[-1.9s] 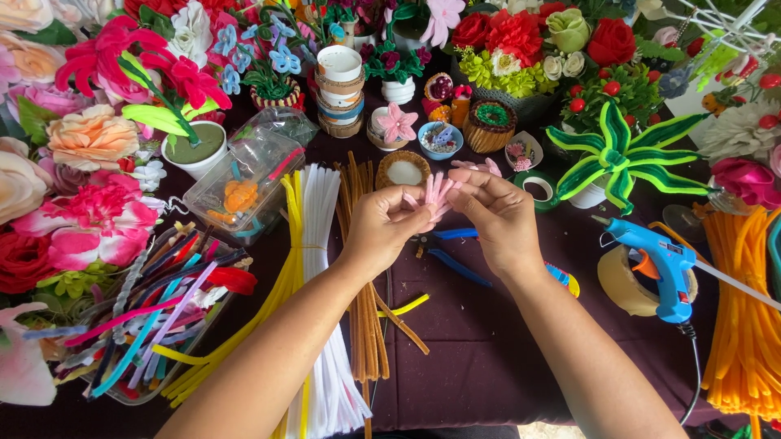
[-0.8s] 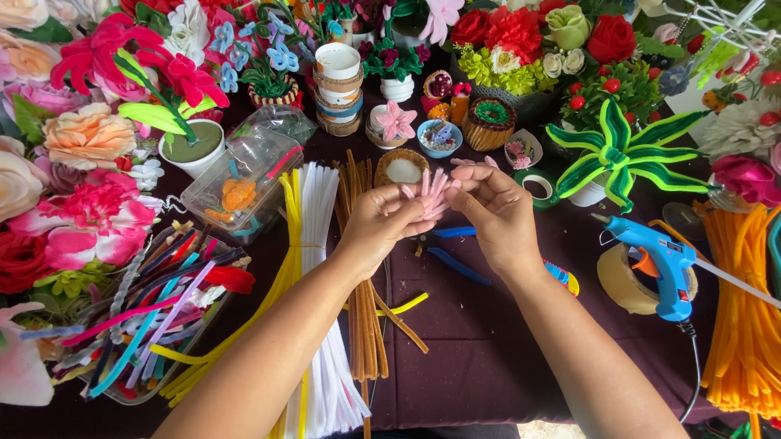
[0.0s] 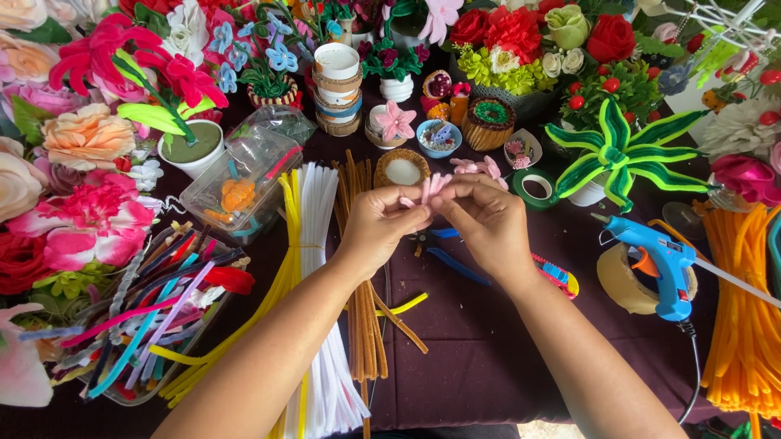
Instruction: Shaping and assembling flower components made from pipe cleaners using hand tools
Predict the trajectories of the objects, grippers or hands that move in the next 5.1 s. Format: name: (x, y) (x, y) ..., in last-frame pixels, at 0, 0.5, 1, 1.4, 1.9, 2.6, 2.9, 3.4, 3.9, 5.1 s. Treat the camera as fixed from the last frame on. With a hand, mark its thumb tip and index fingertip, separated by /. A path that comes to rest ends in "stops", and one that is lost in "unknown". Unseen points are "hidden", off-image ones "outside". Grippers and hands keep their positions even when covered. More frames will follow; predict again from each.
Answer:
pink pipe cleaner petal: (433, 191) (439, 190) (434, 194) (432, 192) (435, 195) (435, 198) (437, 205) (432, 230) (427, 223) (432, 232)
left hand: (433, 212)/(435, 190) (437, 212)/(436, 190) (433, 211)/(433, 191) (433, 207)/(435, 183) (440, 212)/(438, 187) (432, 200)/(433, 186) (436, 212)/(439, 198) (440, 238)/(444, 224) (436, 229)/(440, 222) (432, 241)/(438, 236)
right hand: (436, 200)/(441, 193) (438, 198)/(444, 197) (441, 192)/(444, 173) (446, 191)/(451, 174) (441, 192)/(448, 173) (433, 196)/(437, 192) (433, 207)/(436, 181) (433, 227)/(431, 202) (443, 211)/(431, 187) (440, 229)/(431, 229)

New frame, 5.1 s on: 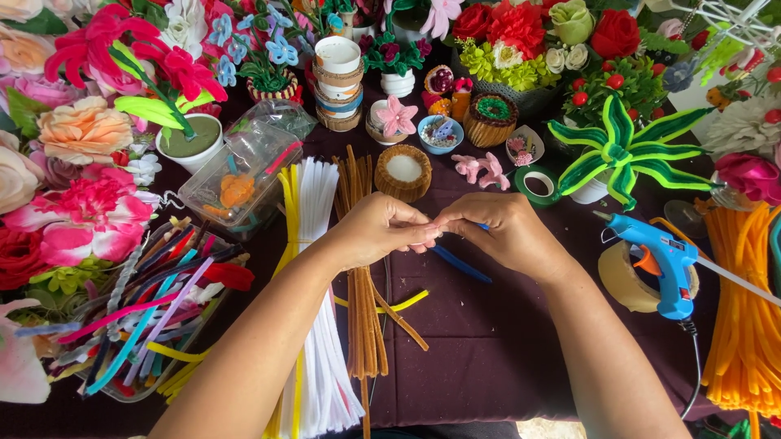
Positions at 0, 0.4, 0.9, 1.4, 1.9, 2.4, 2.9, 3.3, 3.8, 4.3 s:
pink pipe cleaner petal: (434, 229) (434, 224) (434, 209) (442, 206) (432, 186) (435, 221) (452, 236) (457, 211) (439, 195) hidden
left hand: (434, 238)/(439, 233) (435, 223)/(440, 220) (436, 212)/(439, 210) (441, 214)/(445, 209) (432, 196)/(437, 196) (434, 227)/(436, 227) (439, 236)/(439, 245) (443, 221)/(447, 222) (435, 205)/(440, 208) (432, 226)/(436, 228)
right hand: (442, 226)/(434, 226) (441, 214)/(435, 212) (444, 199)/(446, 199) (452, 199)/(447, 198) (448, 191)/(442, 192) (441, 209)/(433, 216) (445, 227)/(445, 231) (451, 211)/(443, 206) (459, 197)/(443, 201) (438, 211)/(435, 218)

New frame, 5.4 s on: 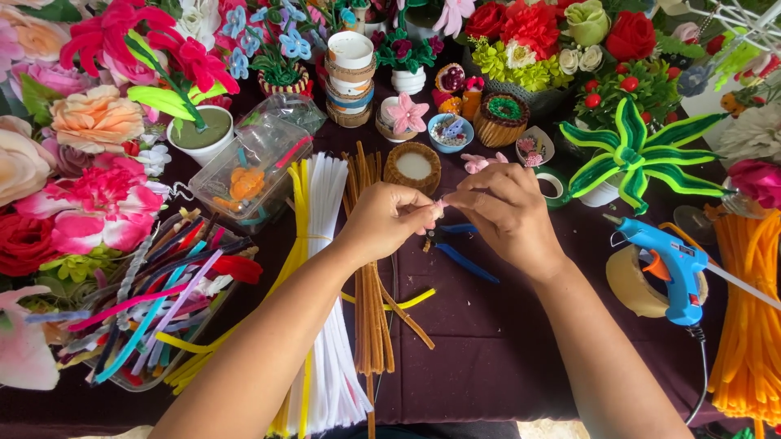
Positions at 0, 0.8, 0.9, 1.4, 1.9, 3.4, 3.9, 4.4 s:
pink pipe cleaner petal: (438, 209) (441, 209) (441, 209) (441, 208) (431, 188) (451, 187) (457, 193) (458, 181)
left hand: (432, 214)/(441, 215) (435, 213)/(443, 215) (436, 212)/(442, 215) (436, 211)/(441, 215) (424, 173)/(429, 177) (448, 196)/(453, 190) (448, 195)/(458, 191) (439, 185)/(452, 193)
right hand: (452, 198)/(450, 199) (450, 201)/(451, 202) (451, 200)/(453, 203) (450, 204)/(450, 201) (444, 199)/(446, 195) (459, 180)/(458, 172) (472, 182)/(463, 189) (481, 179)/(469, 186)

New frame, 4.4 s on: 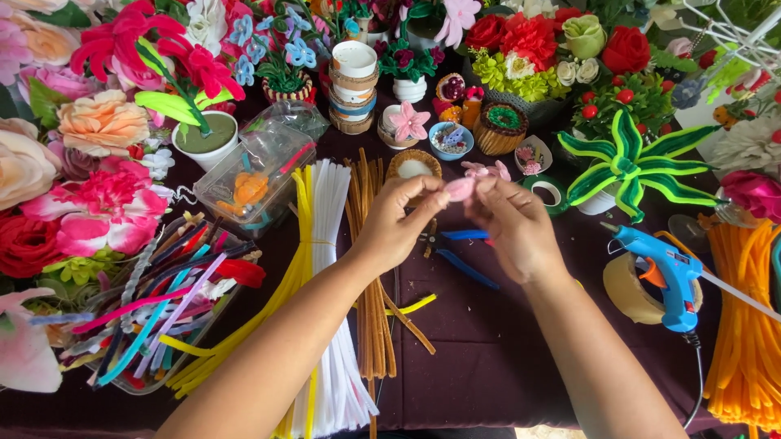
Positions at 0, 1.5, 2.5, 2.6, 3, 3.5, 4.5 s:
pink pipe cleaner petal: (459, 189) (448, 209) (457, 202) (460, 201) (470, 206) (466, 204) (461, 200)
left hand: (441, 193)/(453, 200) (449, 205)/(453, 214) (446, 203)/(455, 202) (447, 202)/(450, 198) (454, 215)/(455, 210) (450, 209)/(449, 205) (453, 214)/(446, 212)
right hand: (481, 187)/(470, 194) (458, 204)/(452, 200) (466, 192)/(459, 197) (470, 187)/(463, 201) (475, 193)/(469, 210) (479, 192)/(480, 211) (482, 185)/(472, 197)

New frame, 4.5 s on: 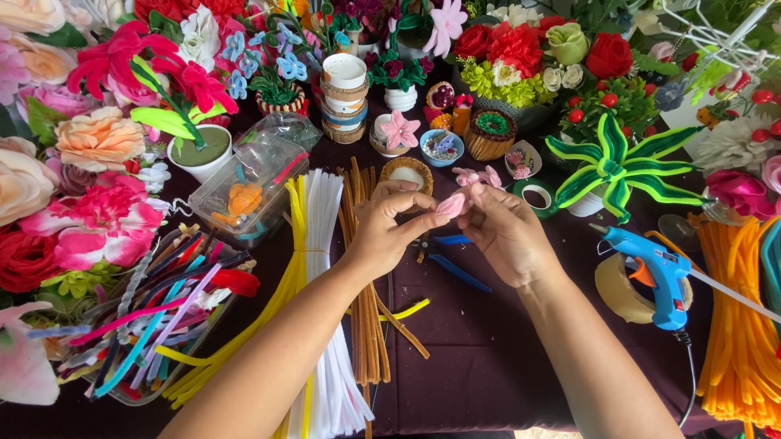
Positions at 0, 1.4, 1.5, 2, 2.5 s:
left hand: (443, 219)/(437, 217) (453, 216)/(449, 221) (452, 215)/(452, 225) (454, 217)/(449, 225) (357, 177)/(372, 169)
right hand: (470, 189)/(461, 201) (456, 198)/(452, 194) (455, 197)/(450, 192) (465, 194)/(460, 192) (459, 221)/(460, 206)

